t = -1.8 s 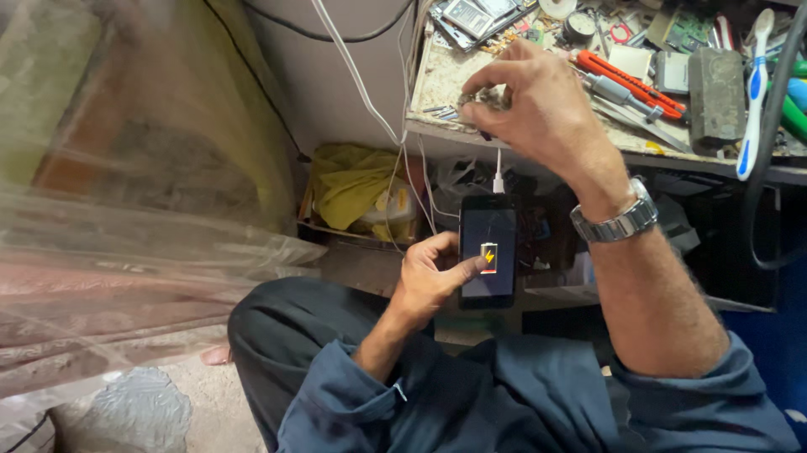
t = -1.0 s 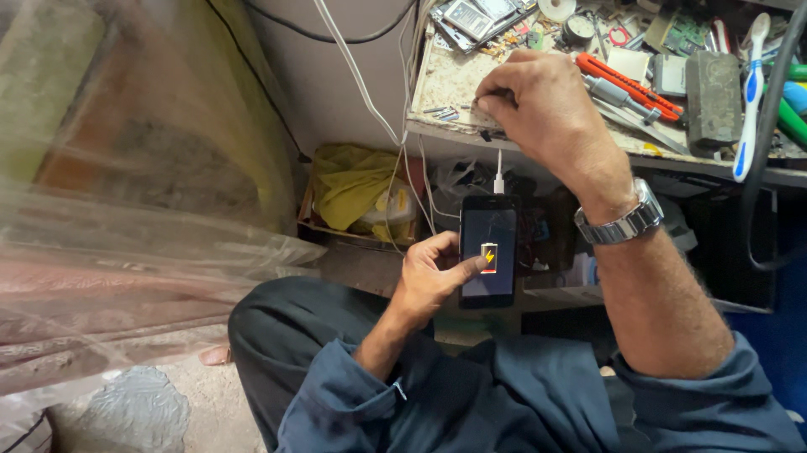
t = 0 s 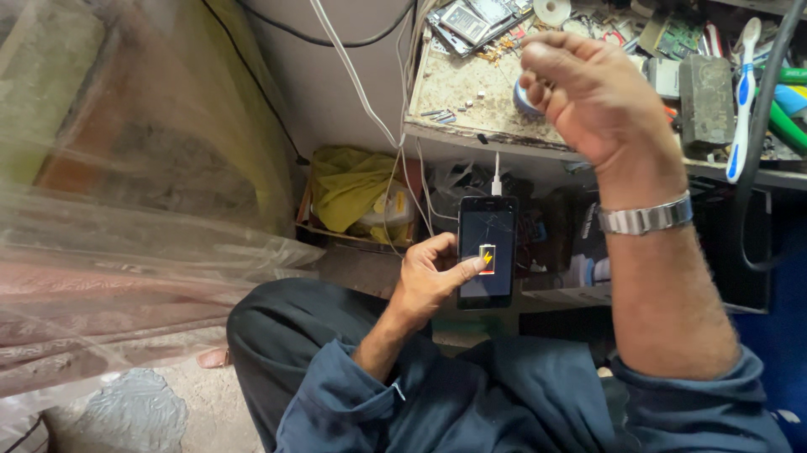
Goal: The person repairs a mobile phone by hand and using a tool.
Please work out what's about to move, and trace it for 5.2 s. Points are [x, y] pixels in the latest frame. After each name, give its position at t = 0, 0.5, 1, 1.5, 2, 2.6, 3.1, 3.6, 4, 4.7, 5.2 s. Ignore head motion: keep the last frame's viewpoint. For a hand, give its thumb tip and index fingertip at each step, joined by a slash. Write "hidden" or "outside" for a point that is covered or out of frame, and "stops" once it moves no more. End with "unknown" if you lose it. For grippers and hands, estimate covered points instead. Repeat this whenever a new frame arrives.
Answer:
smartphone with cracked screen and exposed battery: [487, 252] [485, 252] [487, 251] [463, 255] [462, 258] [460, 254] [456, 255] stops
left hand: [481, 262]/[477, 262] [482, 262]/[476, 261] [483, 262]/[461, 270] [460, 267]/[456, 261] [460, 271]/[455, 260] [456, 266]/[453, 254] [446, 268]/[446, 256] [446, 264]/[444, 251] [443, 266]/[444, 254] [444, 262]/[445, 247] [445, 260]/[443, 248]
right hand: [532, 45]/[525, 46] [481, 90]/[485, 77] [494, 85]/[493, 83] [648, 235]/[628, 239] [509, 266]/[516, 265] [552, 245]/[548, 241] [513, 283]/[507, 279] [472, 259]/[493, 243] [466, 269]/[478, 274] [551, 230]/[551, 236] [553, 227]/[551, 221]

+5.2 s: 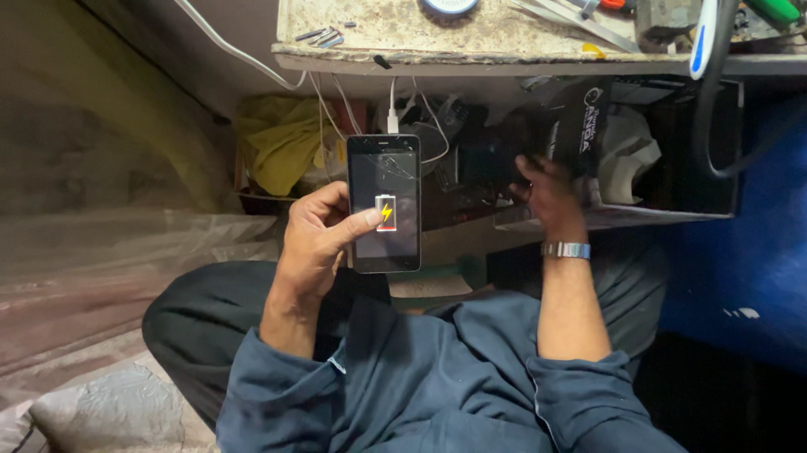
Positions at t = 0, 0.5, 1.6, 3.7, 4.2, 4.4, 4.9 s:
smartphone with cracked screen and exposed battery: [385, 204] [379, 203] [385, 210] [397, 209] [416, 219] [425, 223] [437, 229]
left hand: [376, 216]/[375, 204] [371, 217]/[369, 204] [376, 223]/[377, 211] [388, 217]/[391, 209] [403, 230]/[407, 218] [407, 229]/[414, 226] [421, 243]/[426, 240]
right hand: [520, 159]/[520, 152] [479, 185]/[481, 191] [485, 209]/[481, 203] outside [450, 225]/[437, 214] [450, 224]/[438, 222] [464, 223]/[455, 228]

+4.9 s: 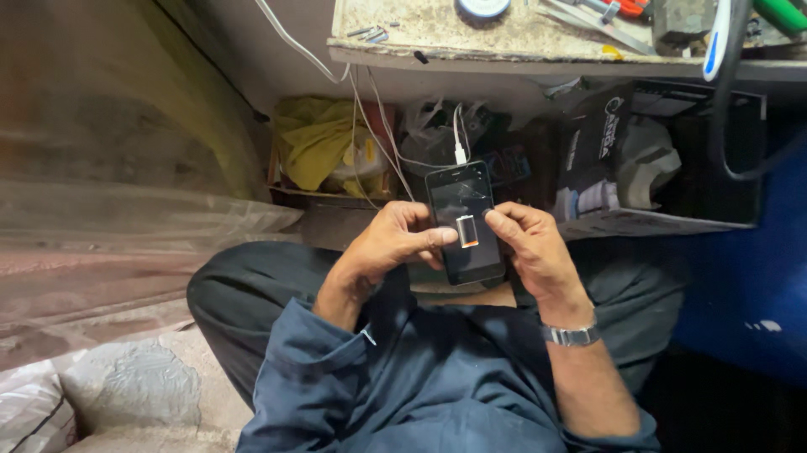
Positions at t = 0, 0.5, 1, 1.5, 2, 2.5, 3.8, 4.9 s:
smartphone with cracked screen and exposed battery: [465, 223] [465, 225] [469, 226] [468, 226] [464, 218] [427, 218] [410, 218] [491, 154]
gray precision screwdriver: [590, 6] [590, 6] [590, 6] [590, 6] [590, 6] [590, 6] outside hidden
left hand: [451, 235]/[455, 233] [454, 237]/[458, 233] [455, 236]/[454, 234] [454, 235]/[457, 230] [447, 223]/[451, 222] [435, 201]/[465, 207] [366, 177]/[446, 156] [461, 158]/[487, 151]
right hand: [492, 218]/[483, 223] [493, 218]/[485, 224] [496, 220]/[491, 230] [496, 219]/[488, 226] [489, 219]/[482, 221] [467, 220]/[465, 205] outside unknown

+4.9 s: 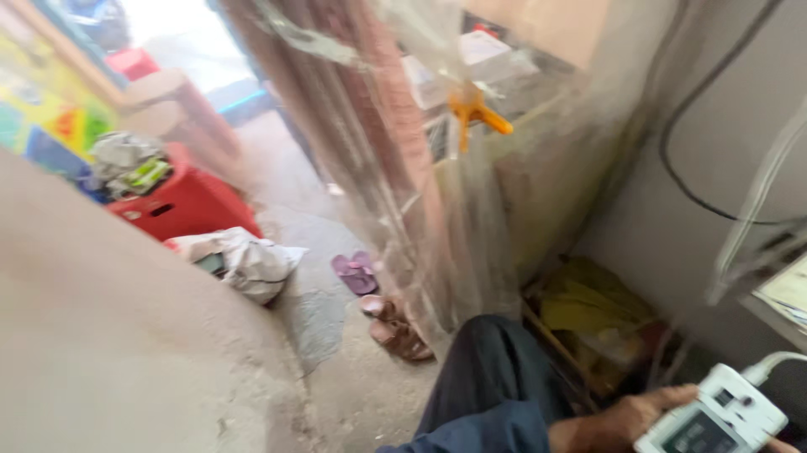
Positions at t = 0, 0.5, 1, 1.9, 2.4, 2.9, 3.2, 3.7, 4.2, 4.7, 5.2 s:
smartphone with cracked screen and exposed battery: [712, 422] [643, 412] [646, 414] [649, 420] [645, 423] stops
left hand: [677, 398]/[712, 416] [631, 364]/[708, 422] [636, 367]/[712, 425] [639, 373]/[702, 401] [638, 380]/[695, 402] [631, 377]/[684, 399] [630, 376]/[684, 398] [629, 378]/[683, 400] [626, 376]/[679, 399] [625, 382]/[673, 408] [635, 393]/[657, 376]

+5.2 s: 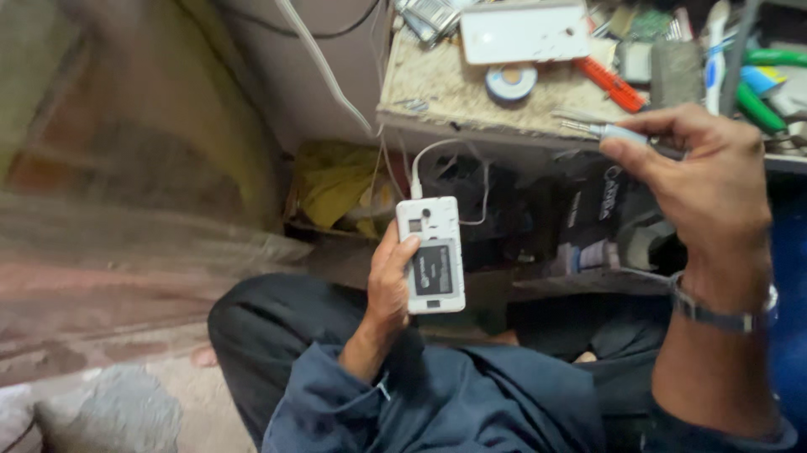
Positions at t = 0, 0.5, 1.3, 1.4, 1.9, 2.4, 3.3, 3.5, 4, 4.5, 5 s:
smartphone with cracked screen and exposed battery: [431, 254] [446, 256] [446, 260] [446, 258] [446, 257] [440, 256] [434, 253] [433, 253] [430, 249] [428, 246] [425, 244]
gray precision screwdriver: [620, 136] [494, 251] [491, 256] [489, 256] [491, 255] [492, 255] [457, 256] [463, 262] [459, 263] [442, 258] [456, 264]
left hand: [413, 239]/[423, 207] [438, 244]/[440, 219] [436, 240]/[447, 234] [436, 240]/[446, 234] [438, 243]/[448, 237] [442, 245]/[431, 206] [432, 250]/[387, 193] [432, 249]/[390, 195] [429, 254]/[394, 199] stops
right hand: [607, 144]/[616, 126] [488, 255]/[484, 244] [480, 259]/[482, 244] [479, 260]/[482, 245] [474, 263]/[481, 243] [478, 262]/[485, 242] [448, 262]/[455, 245] [443, 268]/[455, 245] [441, 267]/[449, 247] [439, 262]/[445, 245] [438, 267]/[440, 245]

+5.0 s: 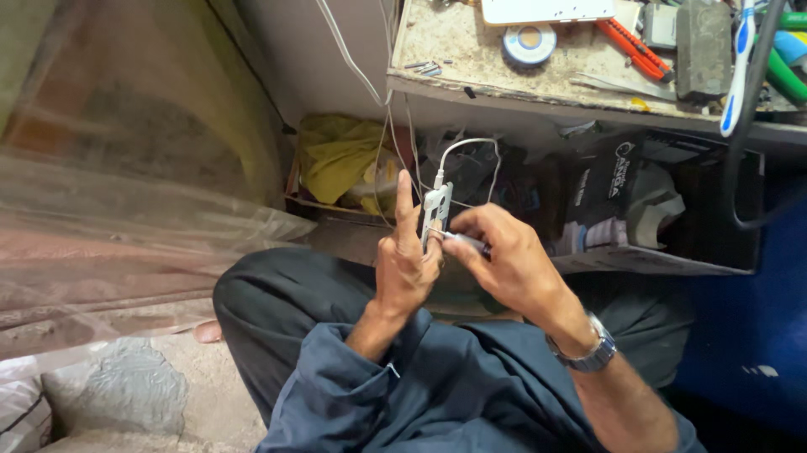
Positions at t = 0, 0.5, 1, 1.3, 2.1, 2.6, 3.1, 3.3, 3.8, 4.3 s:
gray precision screwdriver: [468, 242] [453, 236] [466, 242] [453, 238] [449, 238] [449, 237] [669, 26] [657, 8] [554, 122] [478, 222]
left hand: [434, 232]/[400, 175] [436, 231]/[402, 174] [432, 230]/[399, 175] [432, 229]/[397, 174] [433, 230]/[398, 175] [434, 229]/[399, 175] [430, 220]/[416, 180] [432, 221]/[424, 185] [438, 223]/[439, 202] [445, 221]/[449, 204]
right hand: [450, 244]/[452, 221] [451, 239]/[452, 221] [452, 238]/[456, 213] [452, 236]/[457, 215] [451, 238]/[456, 221] [451, 238]/[460, 223] [656, 18]/[669, 8] [648, 9]/outside [571, 126]/[573, 117] [487, 220]/[477, 218]

